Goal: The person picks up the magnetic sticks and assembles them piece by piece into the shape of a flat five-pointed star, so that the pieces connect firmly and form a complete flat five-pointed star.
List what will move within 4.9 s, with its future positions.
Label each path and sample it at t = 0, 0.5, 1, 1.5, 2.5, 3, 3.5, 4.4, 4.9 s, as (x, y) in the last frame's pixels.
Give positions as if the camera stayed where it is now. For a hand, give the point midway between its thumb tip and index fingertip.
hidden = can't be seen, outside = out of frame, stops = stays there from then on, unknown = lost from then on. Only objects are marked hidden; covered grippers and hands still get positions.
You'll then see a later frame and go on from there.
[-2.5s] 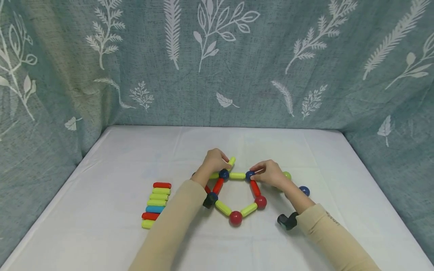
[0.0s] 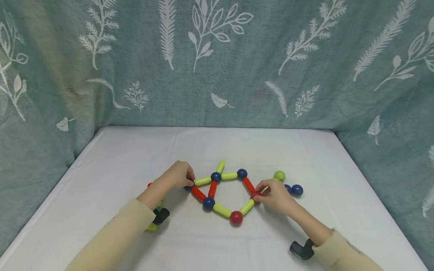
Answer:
lime green magnetic stick: (221, 166) (209, 170) (206, 175) (204, 183) stops
red magnetic stick: (150, 184) (150, 184) (150, 184) (150, 184) (161, 186) (180, 172) (206, 168) (211, 171) (210, 171)
left hand: (187, 181) (184, 200) (192, 212) (201, 220) (153, 183) (172, 171) (197, 168) (204, 171) (207, 216)
right hand: (245, 194) (244, 180) (241, 172) (238, 167) (238, 167) unknown

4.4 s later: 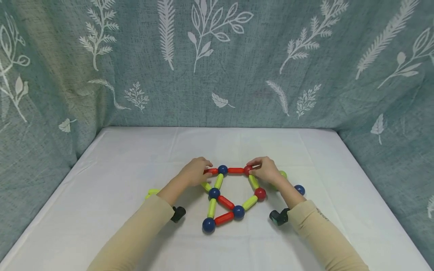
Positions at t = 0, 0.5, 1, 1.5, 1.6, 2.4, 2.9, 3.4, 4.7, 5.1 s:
magnetic stick and ball assembly: (236, 188) (236, 189) (233, 192) (232, 196) stops
lime green magnetic stick: (207, 187) (207, 187) (209, 173) (222, 167) (225, 168) stops
red magnetic stick: (212, 172) (211, 172) (220, 166) (236, 166) (239, 167) stops
green magnetic ball: (282, 175) (282, 175) (282, 175) (282, 175) (282, 175) (282, 175) (282, 175) (281, 176) (248, 156) (237, 155)
left hand: (205, 172) (207, 216) (189, 205) (187, 183) (187, 182) stops
right hand: (239, 168) (239, 170) (243, 182) (246, 199) (246, 202) (252, 195) (267, 168) (269, 173) (238, 155) (227, 154)

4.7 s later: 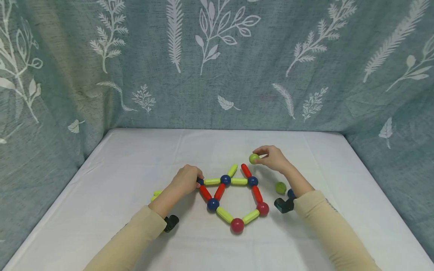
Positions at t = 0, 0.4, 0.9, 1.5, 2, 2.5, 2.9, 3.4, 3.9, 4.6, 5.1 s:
magnetic stick and ball assembly: (237, 200) (238, 200) (238, 200) (238, 200) (237, 197) (239, 193) (240, 191) stops
lime green magnetic stick: (233, 170) (233, 170) (233, 170) (233, 170) (225, 171) (211, 178) (209, 183) stops
red magnetic stick: (246, 171) (246, 171) (246, 171) (246, 171) (236, 167) (220, 170) (216, 172) stops
green magnetic ball: (254, 158) (243, 157) (239, 161) (239, 162) (227, 161) (208, 168) (202, 174) stops
lime green magnetic stick: (158, 193) (158, 193) (158, 193) (158, 193) (158, 193) (158, 193) (158, 193) (158, 193) (158, 193) (174, 180) (214, 157)
left hand: (194, 181) (194, 181) (195, 181) (194, 181) (190, 191) (195, 215) (202, 222) (198, 213) (158, 190) (164, 181) (203, 158)
right hand: (244, 157) (233, 156) (230, 159) (246, 200) (250, 194) (246, 177) (245, 172) stops

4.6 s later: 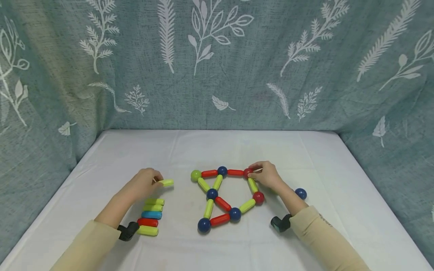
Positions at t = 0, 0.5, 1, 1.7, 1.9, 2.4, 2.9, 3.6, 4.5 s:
lime green magnetic stick: (203, 184) (203, 184) (203, 184) (203, 184) (203, 184) (203, 184) (203, 184) (203, 189) (217, 216)
red magnetic stick: (210, 173) (210, 173) (210, 173) (210, 173) (210, 173) (210, 173) (210, 173) (206, 177) (207, 204)
green magnetic ball: (196, 175) (196, 175) (196, 175) (196, 175) (196, 176) (196, 176) (196, 176) (192, 182) (201, 221)
lime green magnetic stick: (165, 183) (208, 158) (229, 160) (231, 162) (231, 163) (231, 163) (231, 163) (224, 163) (206, 179)
left hand: (158, 183) (198, 159) (217, 160) (220, 163) (216, 164) (192, 171) (192, 172) (188, 179) (195, 217)
right hand: (239, 171) (239, 171) (239, 170) (239, 170) (239, 170) (239, 171) (242, 184) (247, 189) (243, 172)

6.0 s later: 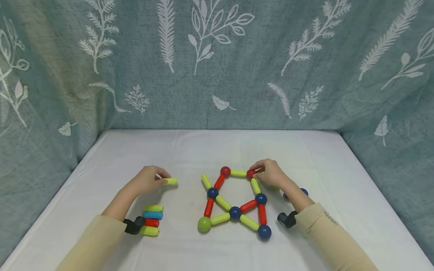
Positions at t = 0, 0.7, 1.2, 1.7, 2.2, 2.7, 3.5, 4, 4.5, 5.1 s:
lime green magnetic stick: (220, 218) (220, 218) (220, 218) (220, 218) (216, 217) (200, 206) (206, 189) stops
red magnetic stick: (209, 207) (209, 207) (209, 207) (209, 207) (207, 204) (198, 192) (211, 177) stops
green magnetic ball: (204, 224) (204, 224) (204, 224) (204, 224) (201, 222) (186, 202) (198, 179) stops
lime green magnetic stick: (206, 181) (206, 181) (206, 181) (206, 181) (205, 179) (211, 171) (232, 166) stops
lime green magnetic stick: (170, 181) (214, 170) (214, 172) (212, 172) (212, 171) (221, 166) (244, 167) stops
green magnetic ball: (274, 186) (274, 186) (274, 186) (274, 186) (274, 186) (274, 186) (274, 186) (274, 185) (274, 183) (256, 156)
left hand: (162, 180) (204, 168) (204, 169) (202, 198) (198, 215) (183, 198) (194, 175) stops
right hand: (242, 171) (243, 171) (243, 172) (242, 172) (242, 173) (244, 184) (252, 199) (263, 185) (262, 180) (246, 156)

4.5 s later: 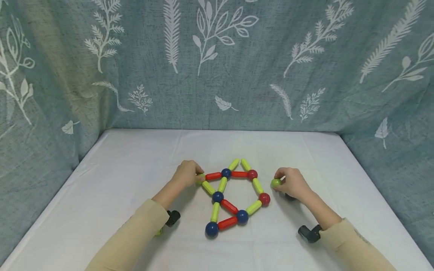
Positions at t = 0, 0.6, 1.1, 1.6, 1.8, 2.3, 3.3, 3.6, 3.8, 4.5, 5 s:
lime green magnetic stick: (208, 187) (208, 187) (208, 187) (208, 187) (208, 187) (208, 187) (207, 192) (208, 201) (211, 208) (222, 219) (222, 220)
red magnetic stick: (214, 176) (214, 176) (214, 176) (214, 176) (214, 176) (214, 176) (211, 179) (207, 187) (206, 194) (211, 208) (211, 209)
green magnetic ball: (201, 178) (201, 178) (201, 178) (201, 178) (201, 178) (201, 178) (197, 184) (196, 196) (197, 205) (208, 225) (207, 226)
lime green magnetic stick: (234, 164) (234, 164) (234, 164) (234, 164) (234, 164) (234, 164) (228, 164) (219, 168) (213, 172) (207, 184) (207, 184)
lime green magnetic stick: (245, 165) (245, 165) (245, 165) (245, 165) (245, 165) (245, 165) (240, 164) (230, 163) (223, 165) (214, 173) (213, 174)
green magnetic ball: (276, 184) (259, 157) (242, 152) (240, 157) (240, 157) (240, 157) (233, 155) (220, 158) (211, 161) (200, 173) (200, 174)
left hand: (196, 174) (196, 174) (196, 174) (196, 175) (196, 175) (196, 175) (194, 180) (191, 194) (192, 204) (202, 224) (170, 202)
right hand: (264, 181) (248, 156) (233, 150) (230, 156) (229, 156) (238, 160) (253, 191) (252, 181) (249, 176) (243, 171) (243, 170)

